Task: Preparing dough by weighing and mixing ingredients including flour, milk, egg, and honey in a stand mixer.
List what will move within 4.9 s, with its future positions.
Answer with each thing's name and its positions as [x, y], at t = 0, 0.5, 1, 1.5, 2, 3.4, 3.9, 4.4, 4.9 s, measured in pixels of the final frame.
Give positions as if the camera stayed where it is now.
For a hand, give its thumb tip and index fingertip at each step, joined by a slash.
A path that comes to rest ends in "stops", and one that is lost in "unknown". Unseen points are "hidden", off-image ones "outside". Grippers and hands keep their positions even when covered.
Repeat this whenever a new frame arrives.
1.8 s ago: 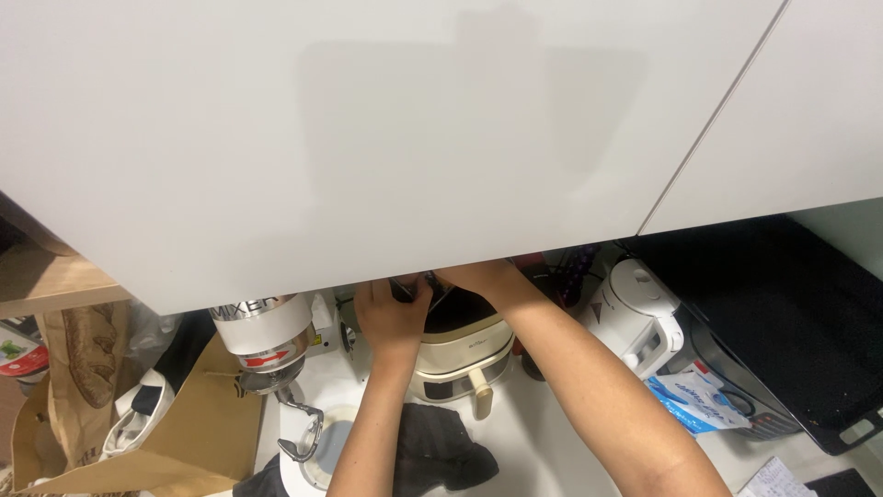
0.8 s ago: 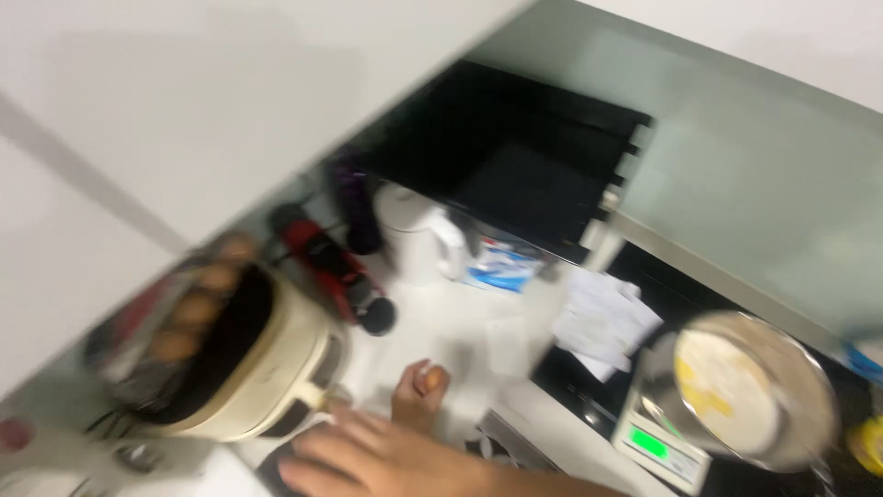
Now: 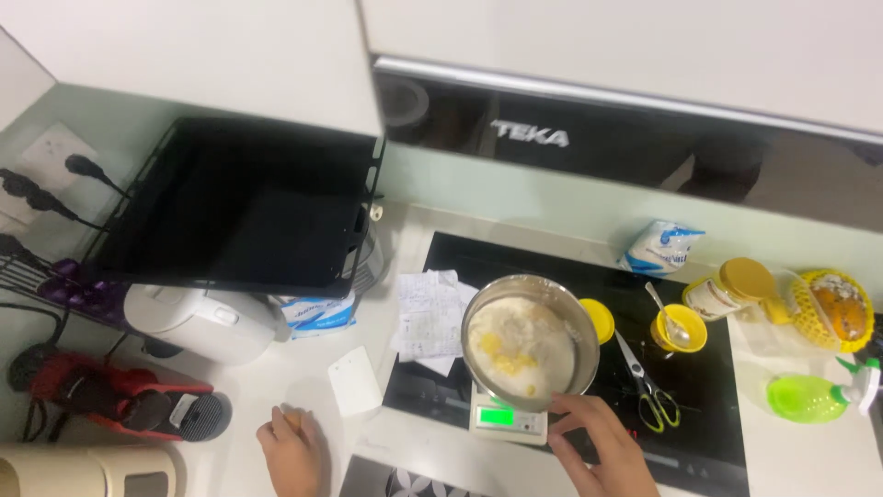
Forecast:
brown egg: [294, 421] [543, 342] [560, 328] [547, 323] [540, 320] [525, 325] stops
left hand: [312, 418]/[286, 407] [525, 327]/[529, 322] [566, 342]/[563, 318] [556, 335]/[547, 311] [546, 332]/[537, 312] [524, 337]/[520, 315] [519, 339]/[517, 316] [513, 340]/[515, 313] [518, 335]/[519, 307]
right hand: [552, 442]/[554, 400] [552, 358]/[544, 317] [569, 347]/[558, 312] [556, 335]/[548, 306] [552, 331]/[544, 307] [540, 337]/[528, 315] [541, 338]/[529, 315] [545, 336]/[533, 314] [545, 332]/[533, 307]

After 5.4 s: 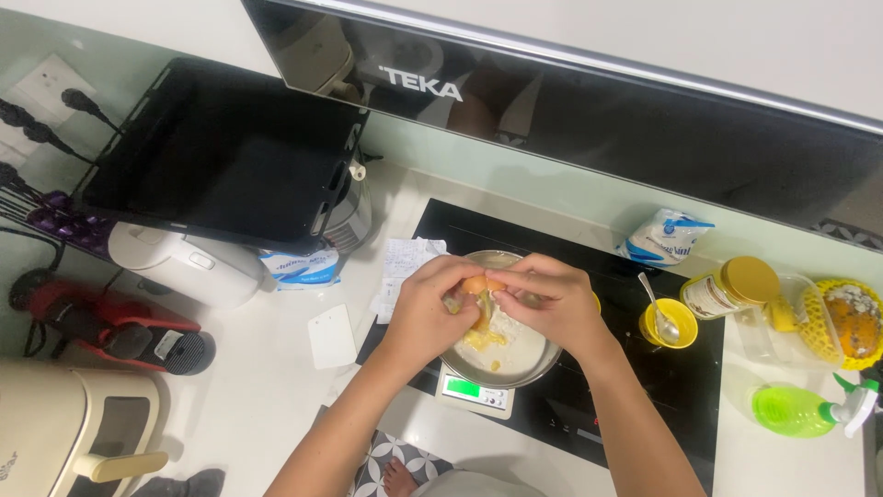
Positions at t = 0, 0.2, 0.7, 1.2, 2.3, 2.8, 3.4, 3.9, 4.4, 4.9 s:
brown egg: [480, 284] [486, 282] [480, 279] [580, 293] [690, 375] [692, 376] [669, 387] outside outside outside
left hand: [474, 304]/[483, 273] [473, 296]/[483, 267] [470, 300]/[472, 262] [562, 303]/[560, 288] [513, 304]/[511, 304] [510, 301]/[511, 301] [502, 294]/[496, 291] [501, 287]/[495, 289] outside outside
right hand: [499, 302]/[488, 273] [501, 298]/[492, 268] [507, 279]/[499, 254] [599, 302]/[596, 271] [716, 382]/[711, 360] [717, 384]/[712, 362] [699, 392]/[683, 369] outside outside outside

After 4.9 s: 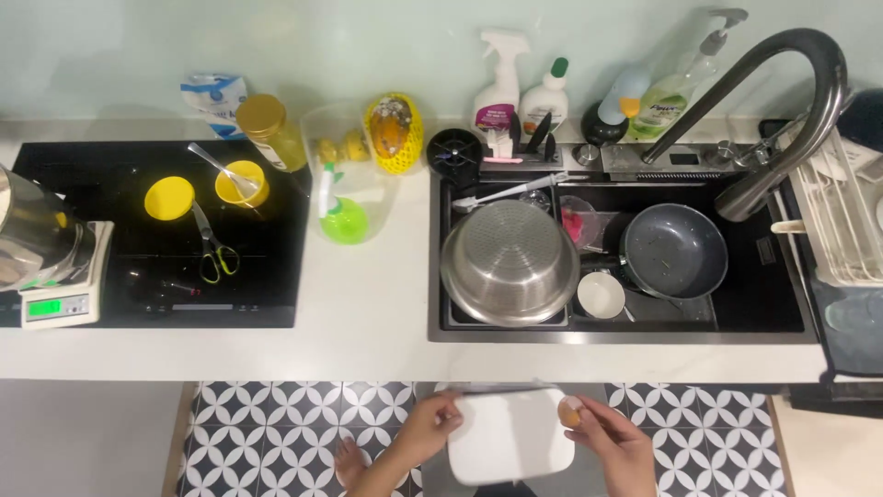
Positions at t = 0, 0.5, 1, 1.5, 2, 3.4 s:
brown egg: [570, 411] [531, 429] [536, 430] [536, 430] hidden hidden
white trash bin lid: [509, 435] hidden hidden hidden [568, 417] hidden
left hand: [462, 419]/[457, 419] [496, 422]/[491, 422] [497, 425]/[486, 413] [503, 423]/[502, 417] [572, 352]/[564, 355] [682, 242]/[676, 246]
right hand: [586, 410]/[581, 397] [525, 434]/[536, 422] [523, 480]/[532, 484] [517, 488]/[523, 478] [659, 292]/[658, 290] [646, 240]/[632, 242]

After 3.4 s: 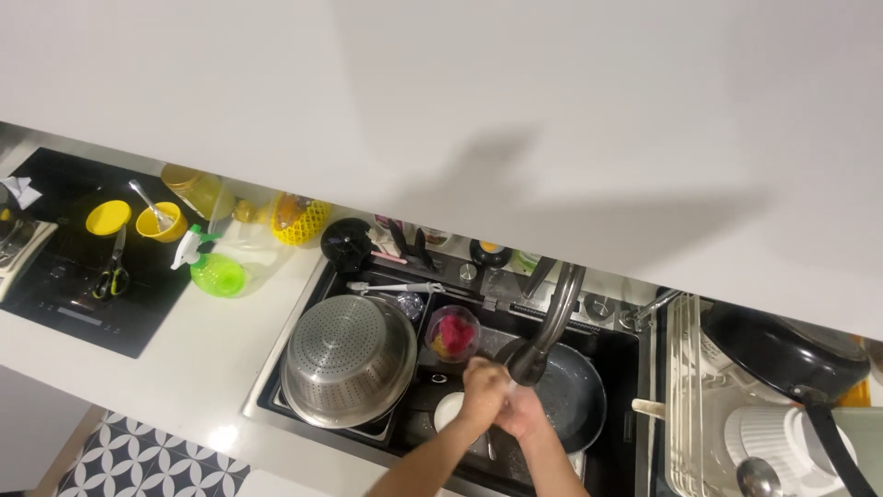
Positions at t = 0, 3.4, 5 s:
left hand: [512, 389]/[508, 391] outside outside
right hand: [501, 375]/[487, 373] outside outside

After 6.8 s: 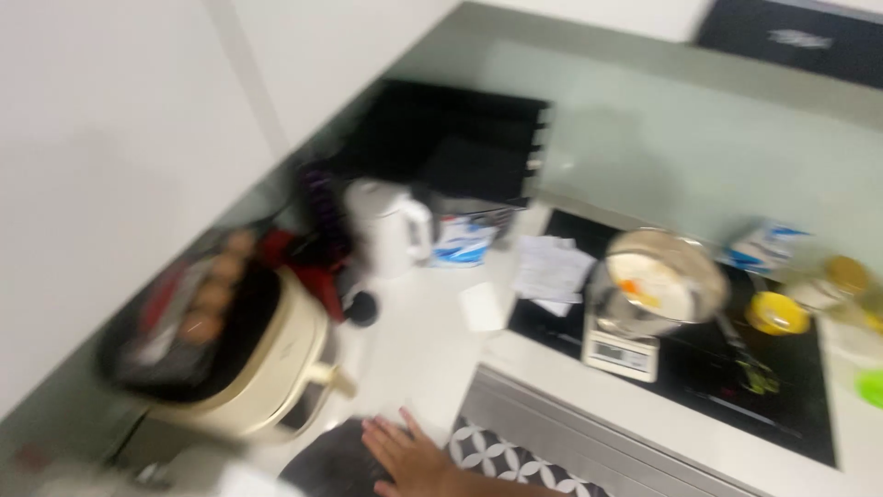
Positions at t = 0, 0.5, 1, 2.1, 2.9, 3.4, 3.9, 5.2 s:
glass honey jar: [825, 290] [825, 290] [836, 254] [741, 290] [740, 246] [740, 217] [711, 261] [671, 218]
gold jar lid: [846, 273] [846, 273] [855, 240] [773, 281] [773, 229] [772, 193] [876, 189] [869, 307]
dark gray towel: [338, 463] [401, 415] [459, 372] stops
right hand: [376, 486]/[368, 436] [860, 282]/outside [826, 246]/[862, 223] [767, 294]/[749, 243] [747, 308]/[724, 308] [776, 216]/[763, 181] outside/[850, 181] outside/[856, 268]

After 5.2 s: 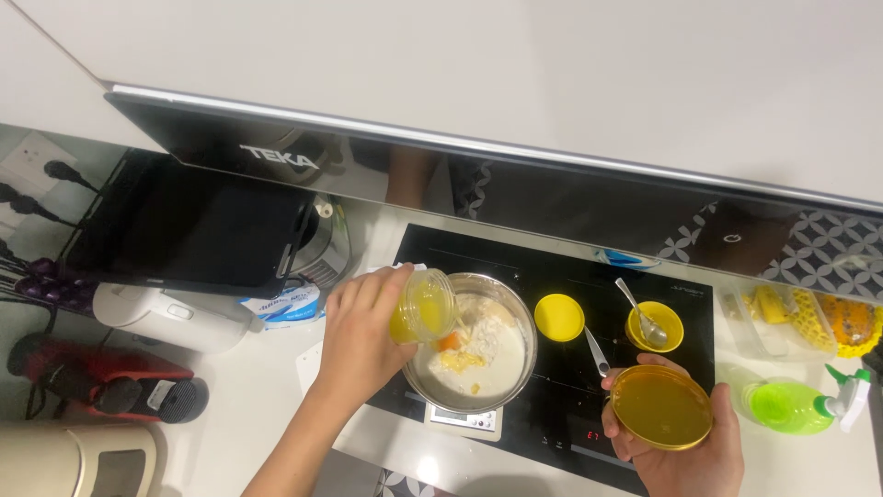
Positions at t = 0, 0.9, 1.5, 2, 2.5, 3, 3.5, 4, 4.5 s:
gold jar lid: [661, 406] [650, 405] [653, 404] [649, 402] [649, 404] [650, 406] [645, 404] stops
left hand: [407, 343]/[410, 269] [403, 345]/[408, 271] [404, 345]/[409, 269] [432, 343]/[406, 258] [411, 347]/[409, 268] [404, 347]/[410, 274] [429, 349]/[401, 268] [430, 352]/[403, 271] [406, 352]/[408, 276]
right hand: [727, 385]/[643, 357] [698, 374]/[614, 366] [700, 373]/[616, 366] [699, 370]/[615, 365] [696, 373]/[613, 366] [697, 375]/[614, 368] [692, 373]/[610, 367] [680, 368]/[600, 364] [686, 370]/[605, 364]

